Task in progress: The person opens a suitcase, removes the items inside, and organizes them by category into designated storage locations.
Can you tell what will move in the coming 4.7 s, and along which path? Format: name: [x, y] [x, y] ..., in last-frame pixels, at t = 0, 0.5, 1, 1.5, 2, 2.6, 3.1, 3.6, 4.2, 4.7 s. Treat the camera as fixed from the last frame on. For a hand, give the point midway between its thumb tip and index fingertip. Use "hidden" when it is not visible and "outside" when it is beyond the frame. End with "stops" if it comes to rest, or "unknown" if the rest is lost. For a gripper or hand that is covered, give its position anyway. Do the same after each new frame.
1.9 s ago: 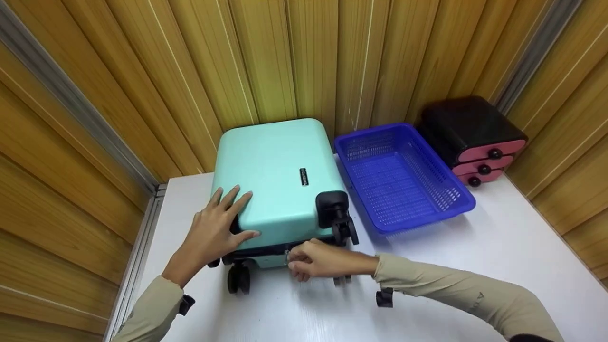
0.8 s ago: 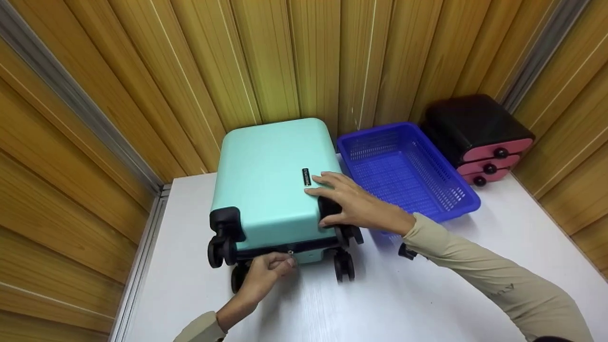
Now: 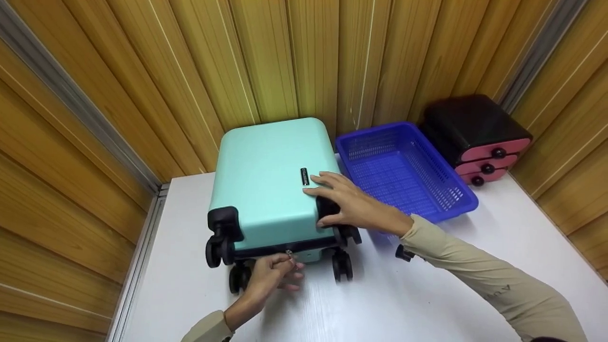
left hand: [302, 262] [296, 269] [288, 269] [264, 273] [246, 274] [238, 271] [213, 267] [219, 239] [210, 210] [265, 191]

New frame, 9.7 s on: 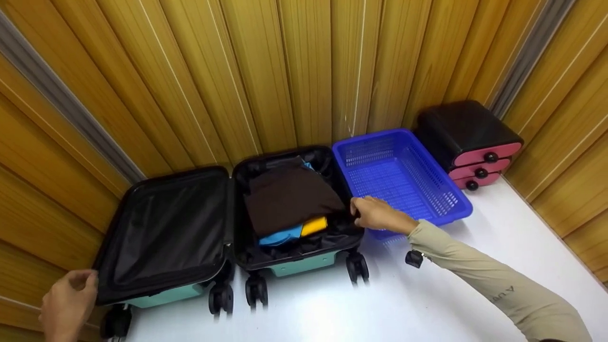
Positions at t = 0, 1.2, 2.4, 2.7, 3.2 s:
left hand: [102, 276] [242, 207] [265, 203] [268, 203] [276, 201]
right hand: [362, 222] [340, 180] [327, 190] [325, 187] [328, 192]

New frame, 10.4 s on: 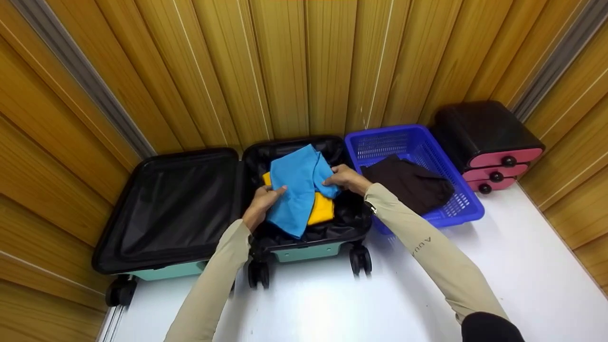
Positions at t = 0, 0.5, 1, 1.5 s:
left hand: [284, 192] [289, 206] [285, 197] [288, 187]
right hand: [329, 185] [334, 182] [327, 187] [341, 176]

